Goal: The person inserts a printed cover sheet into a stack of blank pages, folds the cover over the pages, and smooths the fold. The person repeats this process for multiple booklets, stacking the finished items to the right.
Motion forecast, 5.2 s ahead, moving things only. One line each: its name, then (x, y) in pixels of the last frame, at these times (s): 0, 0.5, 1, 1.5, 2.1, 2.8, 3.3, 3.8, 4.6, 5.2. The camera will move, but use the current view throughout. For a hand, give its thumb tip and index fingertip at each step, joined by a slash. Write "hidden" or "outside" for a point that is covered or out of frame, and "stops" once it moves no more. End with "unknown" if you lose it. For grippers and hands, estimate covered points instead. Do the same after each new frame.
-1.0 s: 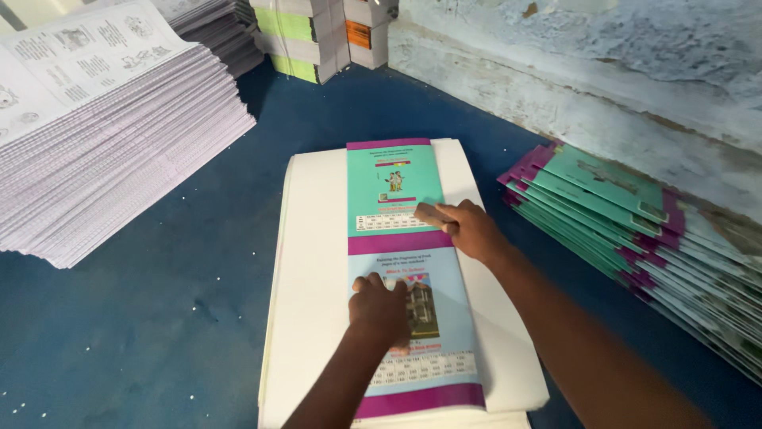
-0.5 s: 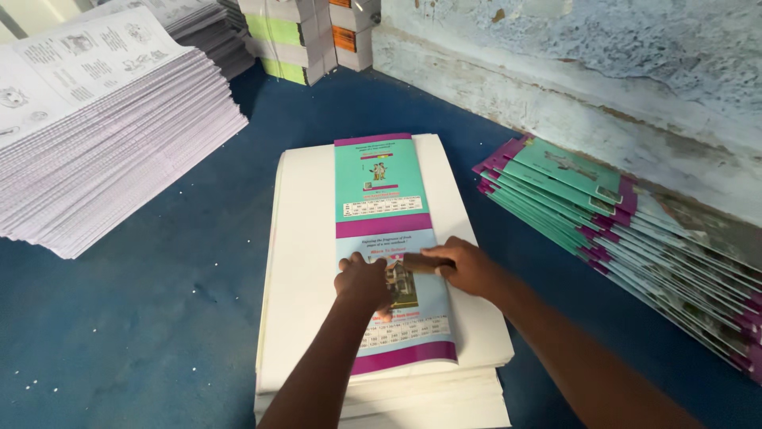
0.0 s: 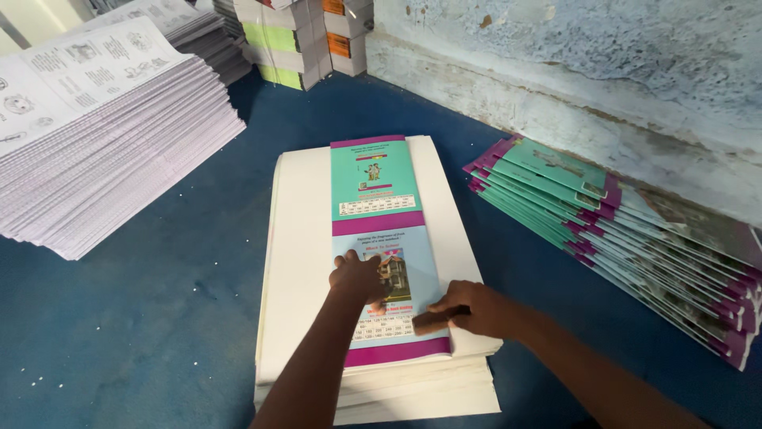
teal and purple covered booklet: (381, 236) (382, 236) (382, 235) (383, 236) (422, 240) (607, 132) (628, 194) (623, 200) (613, 199) (613, 199)
brown wooden smoothing block: (437, 319) (447, 340) (497, 283) (514, 314) stops
left hand: (380, 314)/(378, 258) (380, 314)/(380, 258) (380, 316)/(380, 259) (381, 319)/(378, 265) (423, 301)/(410, 248) (410, 300)/(391, 250) (410, 301)/(393, 255) (408, 300)/(393, 261) (320, 312)/(296, 278) (314, 313)/(261, 292)
right hand: (453, 325)/(431, 309) (464, 343)/(436, 329) (494, 280)/(488, 262) (501, 283)/(506, 274) (465, 257)/(470, 258) (654, 139)/(648, 123) (671, 229)/(680, 219) (648, 234)/(644, 218) (461, 286)/(487, 285) (462, 274)/(466, 259)

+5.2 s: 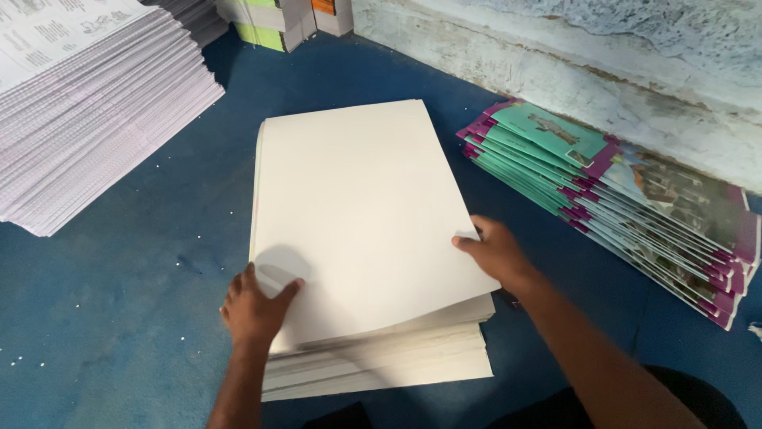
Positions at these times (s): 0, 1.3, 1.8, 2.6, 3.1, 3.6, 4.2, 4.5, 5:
teal and purple covered booklet: (361, 218) (375, 221) (386, 198) (354, 199) (352, 204) (349, 206) (347, 206) (349, 206) (355, 201)
left hand: (302, 284)/(247, 264) (332, 283)/(312, 252) (351, 240)/(352, 256) (331, 241)/(337, 250) (338, 263)/(307, 255) (332, 264)/(306, 253) (336, 260)/(335, 244) (362, 282)/(346, 239) (365, 286)/(361, 227)
right hand: (454, 241)/(459, 227) (431, 247)/(431, 213) (394, 276)/(383, 246) (370, 226)/(385, 184) (362, 239)/(376, 195) (360, 244)/(373, 199) (363, 226)/(366, 197) (367, 235)/(371, 203) (374, 236)/(380, 206)

